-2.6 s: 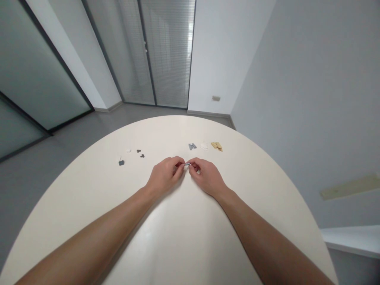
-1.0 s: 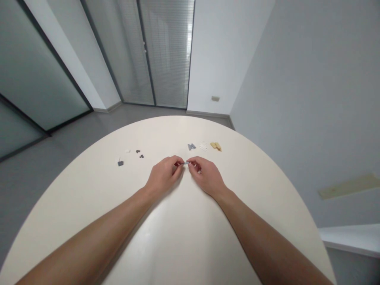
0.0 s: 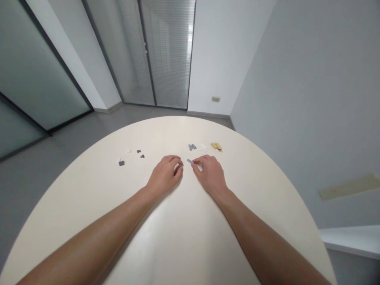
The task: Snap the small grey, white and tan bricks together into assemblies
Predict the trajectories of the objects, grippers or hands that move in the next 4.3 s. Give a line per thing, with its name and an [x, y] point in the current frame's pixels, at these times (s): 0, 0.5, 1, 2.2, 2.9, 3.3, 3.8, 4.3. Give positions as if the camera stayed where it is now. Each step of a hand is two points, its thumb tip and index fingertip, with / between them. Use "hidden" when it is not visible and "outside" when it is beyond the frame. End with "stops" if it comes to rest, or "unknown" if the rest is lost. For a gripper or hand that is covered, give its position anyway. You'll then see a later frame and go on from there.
grey brick assembly: [190, 162] [190, 161] [188, 158] hidden [188, 148] stops
small dark grey bricks: [142, 156] [142, 156] [142, 156] [142, 156] hidden hidden hidden [170, 160]
left hand: [181, 167]/[183, 167] [181, 167]/[184, 167] [182, 166]/[184, 166] [179, 167]/[183, 166] [159, 156]/[145, 143] [154, 155]/[138, 145] [159, 161]/[149, 150] [175, 170]/[175, 161]
right hand: [193, 163]/[193, 163] [193, 164]/[193, 164] [189, 168]/[187, 160] [185, 161]/[184, 150] [188, 171]/[184, 162] stops

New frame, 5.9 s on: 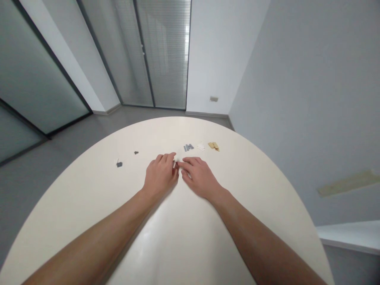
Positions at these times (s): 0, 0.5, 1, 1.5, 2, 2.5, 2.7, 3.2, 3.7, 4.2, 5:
left hand: [174, 166]/[176, 156] [177, 168]/[182, 162] [181, 163]/[181, 164] [180, 163]/[181, 162] [180, 164]/[182, 163] [180, 163]/[182, 161] [179, 163]/[181, 162] [180, 163]/[182, 160] [180, 163]/[182, 162] [180, 161]/[181, 161] [180, 164]/[184, 162]
right hand: [183, 170]/[178, 165] [186, 167]/[181, 164] [184, 162]/[183, 163] [185, 161]/[182, 162] [186, 160]/[184, 162] [184, 163]/[182, 162] [184, 163]/[182, 162] [185, 161]/[182, 161] [185, 161]/[182, 162] [186, 163]/[182, 160] [184, 165]/[184, 162]

